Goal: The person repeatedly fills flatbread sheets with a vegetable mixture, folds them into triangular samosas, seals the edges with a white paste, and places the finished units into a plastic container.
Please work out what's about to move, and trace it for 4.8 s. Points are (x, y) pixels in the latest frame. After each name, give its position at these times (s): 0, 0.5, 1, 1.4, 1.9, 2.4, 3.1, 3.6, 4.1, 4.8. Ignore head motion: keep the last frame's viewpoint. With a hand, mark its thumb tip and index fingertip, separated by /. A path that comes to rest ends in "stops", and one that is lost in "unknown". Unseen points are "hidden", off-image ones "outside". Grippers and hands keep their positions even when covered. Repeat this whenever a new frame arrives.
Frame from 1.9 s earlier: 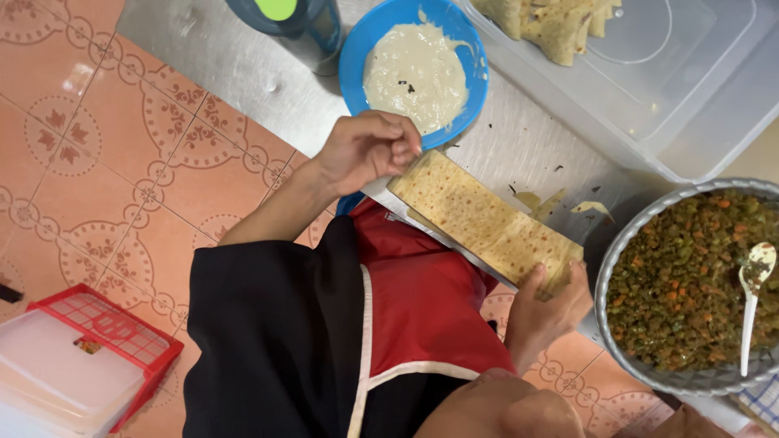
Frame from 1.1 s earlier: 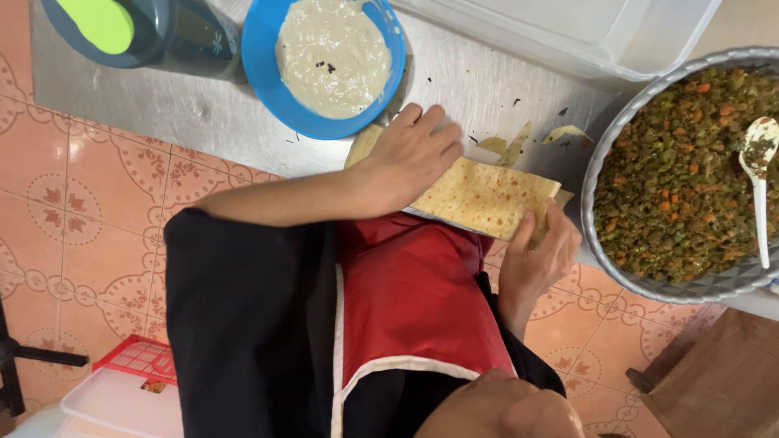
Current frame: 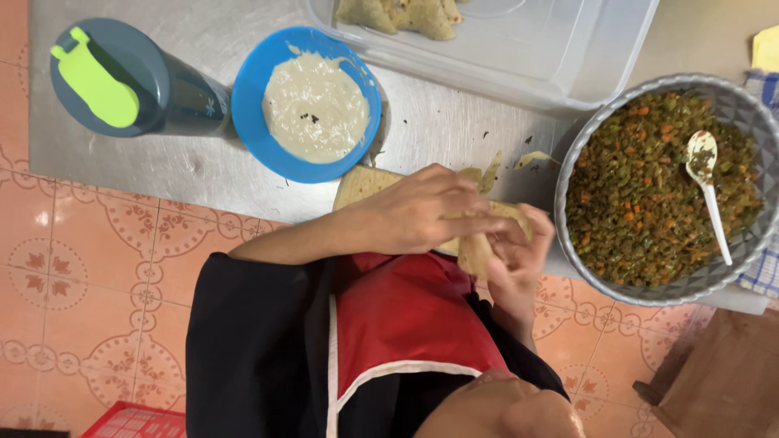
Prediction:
flatbread samosa wrapper: (477, 241) (455, 245) (346, 230) (464, 233) (470, 211) (471, 221) (335, 202) (409, 213) (521, 171) (489, 234)
left hand: (460, 230)/(496, 218) (452, 231)/(479, 221) (315, 237)/(322, 235) (432, 221)/(434, 211) (429, 222)/(451, 218) (404, 220)/(424, 199) (259, 228)/(261, 214) (361, 218)/(363, 210) (473, 206)/(478, 183) (446, 252)/(467, 243)
right hand: (481, 251)/(521, 208) (462, 236)/(509, 195) (531, 234)/(545, 220) (433, 244)/(490, 238) (463, 228)/(528, 193) (457, 213)/(465, 201) (415, 223)/(431, 182) (436, 216)/(473, 167) (512, 190)/(586, 165) (492, 208)/(486, 177)

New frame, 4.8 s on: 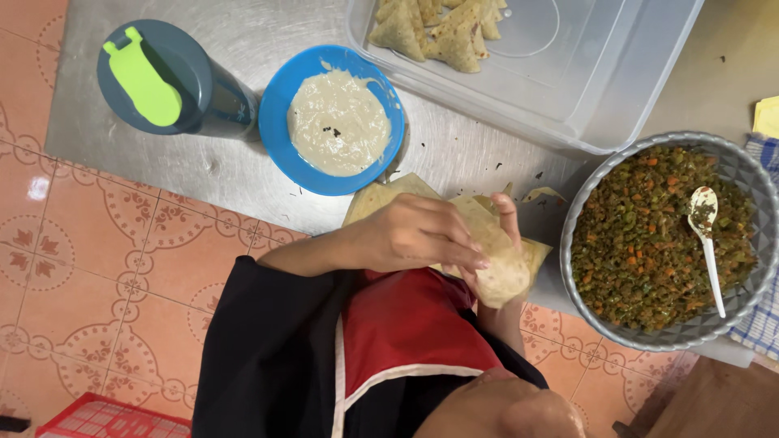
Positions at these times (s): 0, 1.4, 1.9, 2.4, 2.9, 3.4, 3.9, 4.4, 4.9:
flatbread samosa wrapper: (497, 258) (494, 277) (489, 221) (463, 212) (463, 218) (469, 211) (487, 213) (541, 199) (689, 195)
white plastic spoon: (707, 241) (707, 241) (707, 241) (711, 228) (718, 202) (710, 258) (716, 270) (719, 262) outside
left hand: (458, 271)/(481, 265) (457, 312)/(503, 279) (473, 260)/(492, 207) (454, 247)/(459, 208) (452, 251)/(457, 213) (454, 244)/(463, 203) (465, 246)/(475, 204) (511, 216)/(542, 187) (646, 198)/(688, 171)
right hand: (502, 233)/(497, 202) (539, 258)/(542, 248) (732, 273)/(751, 261) (710, 260)/(734, 240) (733, 219)/(733, 211) (731, 288)/(733, 280) (720, 289)/(731, 281) (717, 290)/(745, 294) outside

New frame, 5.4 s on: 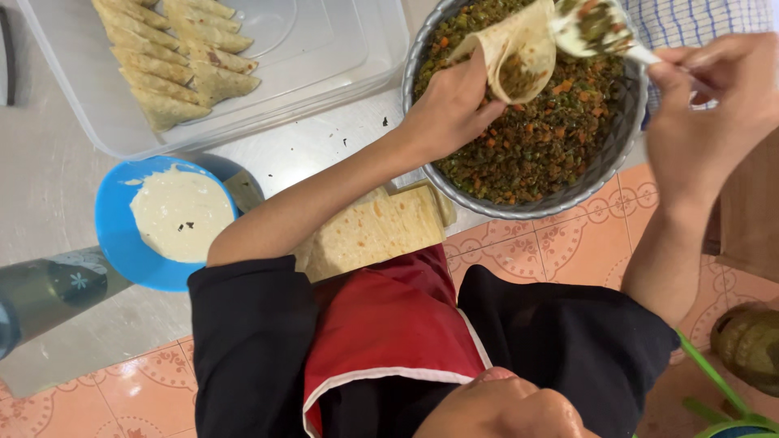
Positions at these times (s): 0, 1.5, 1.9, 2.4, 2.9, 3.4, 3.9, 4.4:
flatbread samosa wrapper: (517, 55) (357, 176) (365, 177) (339, 182) (377, 220) (350, 198) (362, 184) (326, 252)
white plastic spoon: (635, 51) (571, 97) stops
left hand: (504, 99)/(497, 31) (335, 214)/(324, 195) (362, 206)/(367, 188) (354, 219)/(335, 192) (335, 238)/(334, 230) (356, 239)/(335, 231) (340, 221)/(319, 204) (331, 278)/(298, 225)
right hand: (659, 71)/(674, 76) (372, 189)/(380, 149) (378, 185)/(386, 145) (373, 200)/(381, 133) (374, 194)/(394, 146) (367, 220)/(376, 157) (371, 205)/(406, 155) (354, 262)/(329, 235)

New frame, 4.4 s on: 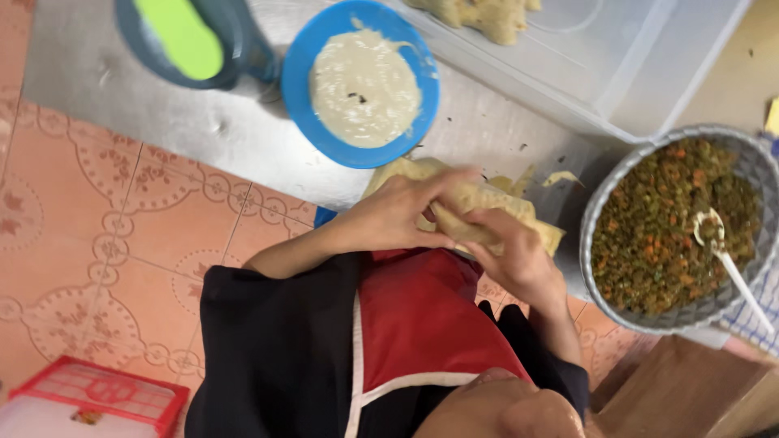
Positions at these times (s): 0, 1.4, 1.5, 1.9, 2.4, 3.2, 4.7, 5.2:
flatbread samosa wrapper: (463, 217) (357, 150) (380, 149) (424, 165) (435, 150) (495, 212) hidden hidden
left hand: (449, 241)/(470, 178) (378, 175)/(378, 112) (392, 174)/(390, 113) (441, 195)/(441, 121) (447, 182)/(445, 111) (474, 201)/(489, 180) unknown
right hand: (463, 239)/(484, 207) (455, 158)/(404, 147) (456, 196)/(416, 164) (536, 217)/(473, 175) (517, 218)/(500, 197) (511, 182)/(528, 181) (559, 204)/(579, 188) (546, 194)/(563, 178)

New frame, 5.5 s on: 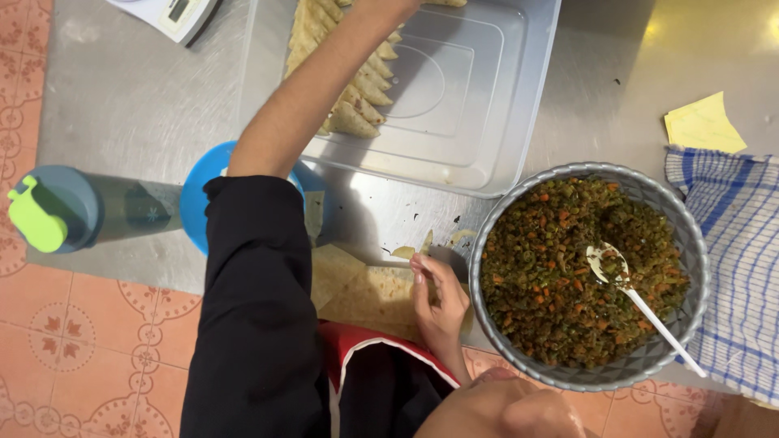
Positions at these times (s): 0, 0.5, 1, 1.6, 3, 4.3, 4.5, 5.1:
flatbread samosa wrapper: (374, 296) (369, 304) (359, 308) (364, 248) (364, 288) (310, 291) (332, 271) (326, 279)
white plastic spoon: (629, 291) (629, 291) (629, 291) (629, 291) (629, 291) (545, 271) (549, 269) (574, 242)
right hand: (417, 275)/(422, 258) (372, 292)/(379, 261) (354, 311)/(363, 275) (349, 265)/(383, 237) (344, 300)/(367, 296) (559, 290)/(583, 271) (575, 291)/(581, 272) (622, 260)/(612, 245)

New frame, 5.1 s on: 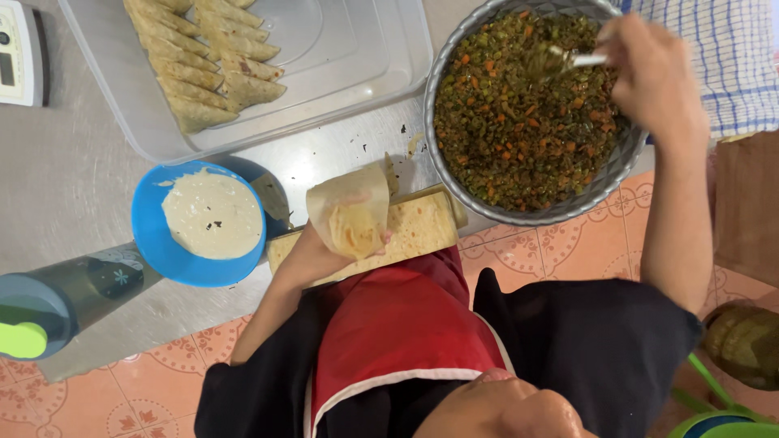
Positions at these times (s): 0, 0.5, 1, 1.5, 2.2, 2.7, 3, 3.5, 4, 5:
flatbread samosa wrapper: (352, 219) (387, 152) (543, 74) (522, 94) (421, 166) (395, 165) (393, 161) (352, 183) (379, 241) (298, 266)
white plastic spoon: (575, 60) (582, 94) (630, 90) (668, 98) (604, 116) stops
left hand: (378, 251)/(367, 198) (415, 188)/(411, 145) (523, 112)/(517, 93) (518, 134)/(518, 100) (386, 231)/(364, 180) (377, 206)/(356, 194) (388, 190)/(395, 169) (374, 217)/(351, 191) (348, 255)/(350, 248) (310, 283)/(293, 255)
right hand: (629, 55)/(613, 44) (624, 93)/(627, 87) (693, 103)/(682, 107) (680, 114)/(680, 113) (429, 193)/(433, 149) (415, 176)/(417, 144) (406, 176)/(409, 140) (391, 200)/(404, 139) (388, 200)/(395, 147) (319, 257)/(300, 241)

